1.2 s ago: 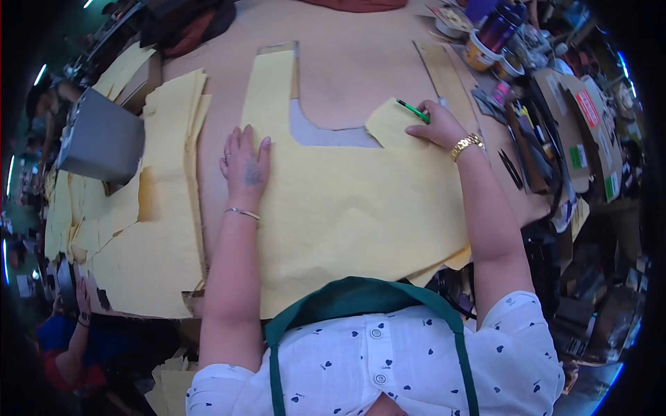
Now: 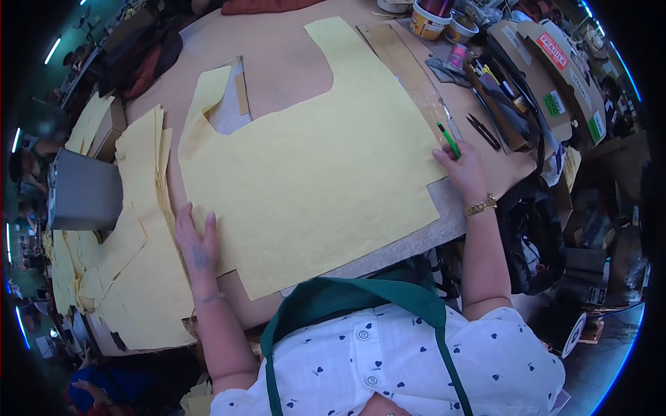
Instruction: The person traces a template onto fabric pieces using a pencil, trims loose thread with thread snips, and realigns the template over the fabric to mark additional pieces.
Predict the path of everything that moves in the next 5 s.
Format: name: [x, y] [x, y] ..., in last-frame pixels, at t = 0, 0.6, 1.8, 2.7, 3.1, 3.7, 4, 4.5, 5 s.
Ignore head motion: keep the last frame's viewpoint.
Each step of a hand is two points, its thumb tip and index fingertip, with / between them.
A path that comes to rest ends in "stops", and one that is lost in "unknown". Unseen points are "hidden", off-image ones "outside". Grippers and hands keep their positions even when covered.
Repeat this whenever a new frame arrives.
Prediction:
yellow U-shaped fabric piece: [312, 187] [320, 181] [299, 195] [305, 186] [309, 191] [310, 169] [307, 180] [322, 178] [321, 180]
grey cardboard template: [432, 231] [422, 237] [432, 226] [476, 118] [515, 93] [512, 86] [496, 85] [515, 83] [516, 115]
green mechanical pencil: [448, 139] [438, 141] [442, 154] [609, 155] [599, 167] [570, 185] [568, 189] [598, 196] [609, 232]
left hand: [210, 215]/[188, 204] [201, 114]/[186, 118] [201, 230]/[182, 218] [268, 243]/[231, 214] [268, 239]/[232, 208] [390, 219]/[390, 173] [412, 241]/[409, 220] [447, 240]/[449, 215] [398, 260]/[404, 228]
right hand: [440, 153]/[450, 153] [431, 150]/[444, 152] [439, 161]/[447, 162] [585, 139]/[587, 131] [579, 136]/[586, 135] [558, 155]/[564, 152] [554, 158]/[560, 154] [586, 163]/[588, 159] [602, 200]/[600, 194]

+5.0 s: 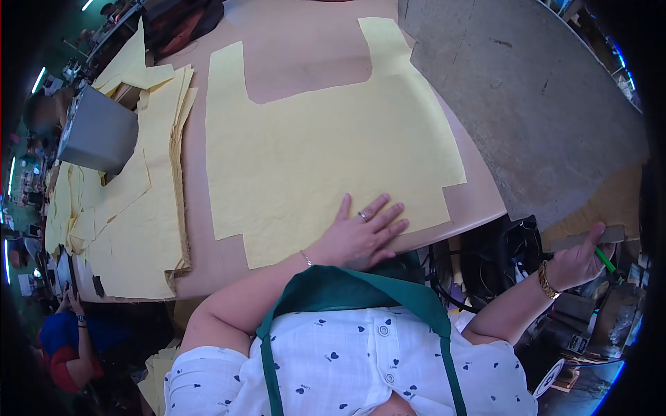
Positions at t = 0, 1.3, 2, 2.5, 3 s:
yellow U-shaped fabric piece: [331, 161] [316, 165] [298, 180] [307, 175] [292, 184]
grey cardboard template: [526, 120] [495, 118] [445, 121] [467, 121] [453, 125]
green mechanical pencil: [606, 261] [604, 290] [608, 261] [609, 268] [622, 277]
left hand: [391, 252]/[403, 221] [214, 138]/[201, 132] [217, 172]/[199, 162] [207, 147]/[187, 128] [279, 60]/[290, 50]
right hand: [602, 227]/[602, 222] [600, 264]/[611, 248] [597, 242]/[601, 222] [598, 247]/[607, 229] [612, 262]/[614, 242]

